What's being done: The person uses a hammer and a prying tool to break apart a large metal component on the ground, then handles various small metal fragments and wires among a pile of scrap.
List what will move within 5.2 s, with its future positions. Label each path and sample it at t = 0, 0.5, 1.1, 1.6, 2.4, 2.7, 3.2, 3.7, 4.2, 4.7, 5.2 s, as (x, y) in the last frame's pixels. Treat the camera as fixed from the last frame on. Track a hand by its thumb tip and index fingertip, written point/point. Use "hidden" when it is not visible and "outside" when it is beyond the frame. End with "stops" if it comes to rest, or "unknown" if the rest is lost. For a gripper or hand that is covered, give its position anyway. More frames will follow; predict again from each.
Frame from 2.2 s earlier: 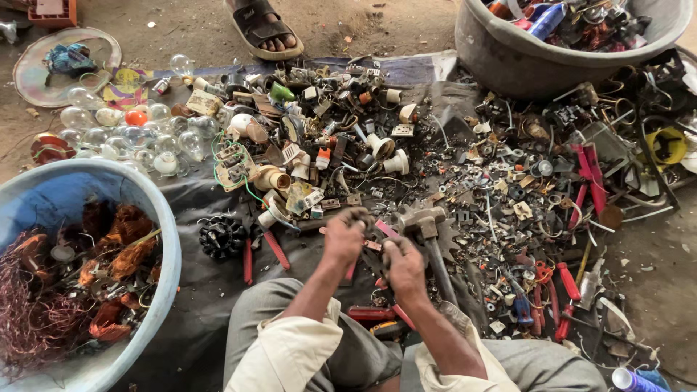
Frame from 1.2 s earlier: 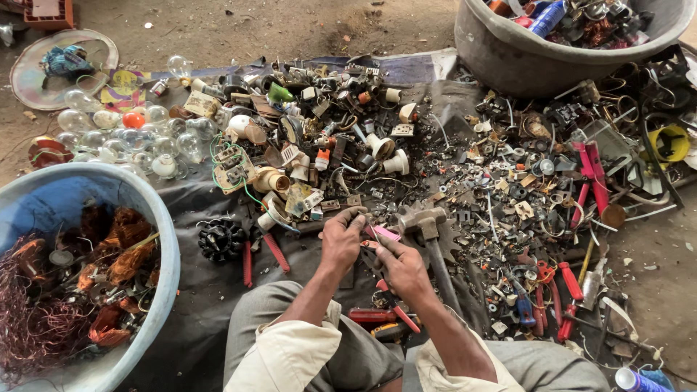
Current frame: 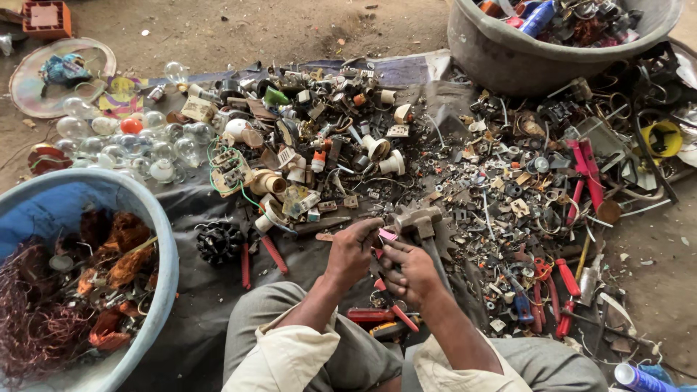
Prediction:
small metal component with thin blades: (377, 236) (382, 237) (363, 230) (370, 237) (362, 234) (382, 232) (376, 230) (367, 240) (368, 238) (373, 225) (385, 226)
bright pink strip: (388, 235) (389, 236) (391, 231) (389, 240) (384, 231) (391, 255) (396, 231) (434, 247) (433, 279) (466, 229) (637, 226)
left hand: (376, 231)/(380, 220) (373, 238)/(382, 224) (358, 213)/(362, 232) (363, 219)/(370, 239) (355, 229)/(350, 222) (376, 239)/(378, 230) (372, 227)/(371, 226) (347, 203)/(345, 211) (356, 240)/(358, 234) (369, 221)/(373, 221) (380, 226)/(383, 223)
right hand: (388, 247)/(381, 246) (391, 244)/(386, 250) (377, 250)/(376, 234) (380, 247)/(370, 244) (401, 251)/(398, 240) (403, 252)/(405, 249) (412, 241)/(408, 239) (454, 228)/(450, 229) (454, 259)/(454, 250) (479, 230)/(479, 224) (402, 252)/(401, 243)

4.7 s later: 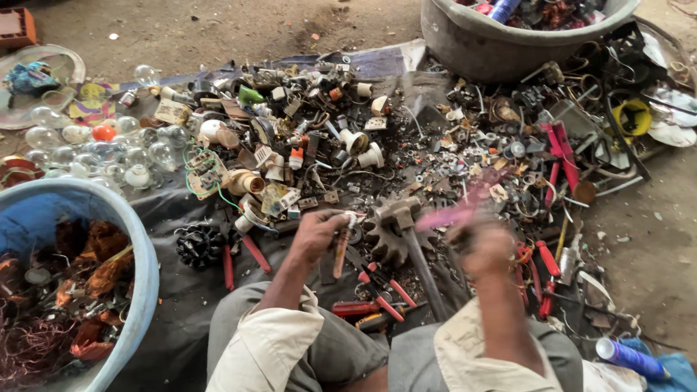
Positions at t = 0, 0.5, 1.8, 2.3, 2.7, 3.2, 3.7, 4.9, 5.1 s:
metal hammer: (412, 242) (412, 242) (412, 242) (403, 237) (401, 242) (388, 232) (393, 229) (401, 248) (401, 248)
small metal component with thin blades: (350, 220) (362, 221) (370, 223) (364, 220) (365, 222) (364, 223) (366, 221) (375, 219) (390, 229)
bright pink strip: (441, 219) (605, 206) stops
green-handled prying tool: hidden hidden hidden hidden hidden hidden hidden (468, 263) (452, 287)
left hand: (346, 217)/(351, 216) (357, 221)/(360, 217) (364, 231)/(370, 214) (358, 226)/(356, 222) (362, 227)/(358, 227) (363, 229)/(362, 230) (368, 229)/(362, 231) (371, 225)/(378, 229) (382, 234)/(386, 225)
right hand: (453, 218)/(453, 213) (380, 245)/(378, 237) (380, 246)/(375, 240) (404, 250)/(419, 257) (395, 258)/(403, 251) (399, 266)/(410, 232) (400, 261)/(414, 234) (493, 229)/(484, 225) (457, 232)/(453, 234)

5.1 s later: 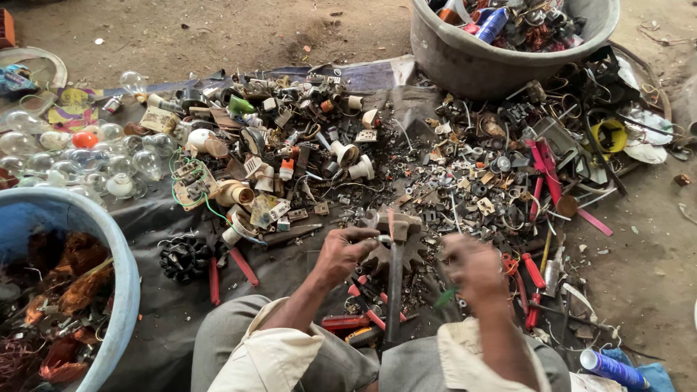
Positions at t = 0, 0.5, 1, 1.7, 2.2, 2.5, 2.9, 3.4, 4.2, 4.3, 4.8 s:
small metal component with thin blades: (383, 238) (387, 239) (380, 237) (381, 243) (375, 242) (381, 236) (367, 232) (373, 235) (372, 233) (377, 236) (373, 245)
pale pink short strip: hidden hidden hidden hidden hidden (355, 218) (355, 211) (363, 248) (361, 217) (362, 215) (376, 225)
green-handled prying tool: (445, 296) (394, 286) hidden hidden hidden hidden hidden (403, 282) (402, 263) (402, 261) (402, 251)
left hand: (375, 243)/(379, 234) (379, 250)/(387, 246) (371, 240)/(377, 240) (374, 250)/(379, 251) (366, 241)/(371, 243) (342, 218)/(349, 232) (366, 234)/(370, 232) (366, 232)/(377, 234) (370, 235)/(377, 233) stops
right hand: (450, 241)/(446, 243) (397, 241)/(393, 240) (381, 246)/(387, 238) (391, 240)/(385, 238) (391, 251)/(386, 243) (395, 243)/(392, 242) (376, 252)/(378, 247) (440, 237)/(430, 226) (376, 246)/(375, 236) (381, 246)/(382, 243) (387, 250)/(384, 244)

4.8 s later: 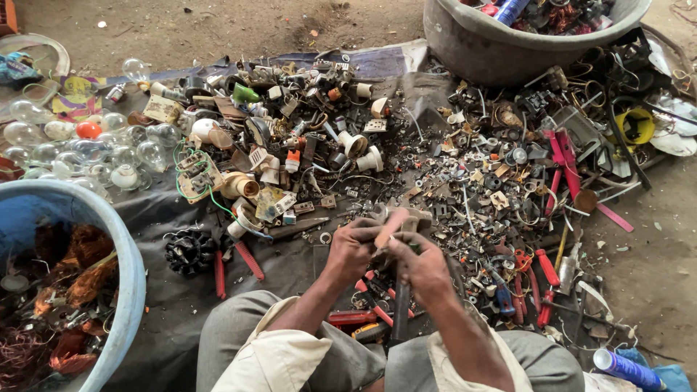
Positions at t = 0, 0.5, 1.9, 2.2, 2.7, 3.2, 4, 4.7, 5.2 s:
small metal component with thin blades: (382, 242) (381, 228) (384, 231) (382, 230) (385, 235) (388, 234) (365, 224) (382, 231) (388, 234)
pale pink short strip: (391, 226) (375, 215) (404, 220) (410, 227) (457, 276) stops
left hand: (378, 237)/(389, 227) (379, 231)/(385, 226) (370, 238)/(383, 225) (367, 237)/(382, 222) (375, 243)/(380, 228) (384, 236)/(392, 229) (364, 223)/(366, 220) (382, 235)/(384, 230) (380, 239)/(387, 238)
right hand: (396, 247)/(394, 241) (398, 238)/(397, 225) (396, 255)/(385, 254) (392, 251)/(387, 244) (396, 243)/(385, 248) (391, 245)/(388, 234) (386, 249)/(379, 245) (392, 244)/(389, 238) (400, 242)/(394, 247)

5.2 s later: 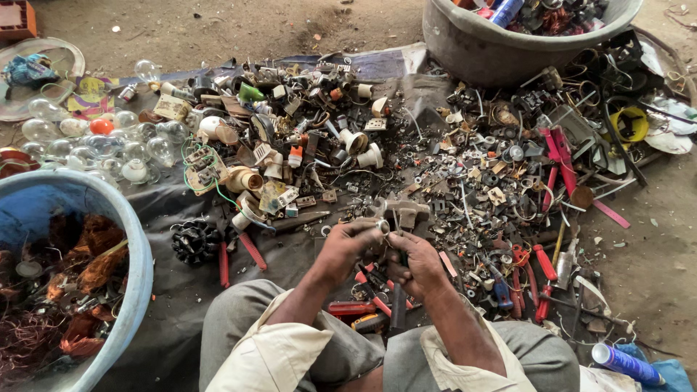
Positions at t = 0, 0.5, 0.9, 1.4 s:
small metal component with thin blades: (383, 226) (363, 228) (366, 228) (361, 224)
left hand: (375, 232)/(383, 231) (367, 230)/(369, 225) (365, 235)/(359, 229) (355, 226)/(363, 222)
right hand: (395, 234)/(389, 239) (415, 241)/(421, 246) (393, 259)/(408, 255) (394, 252)/(399, 258)

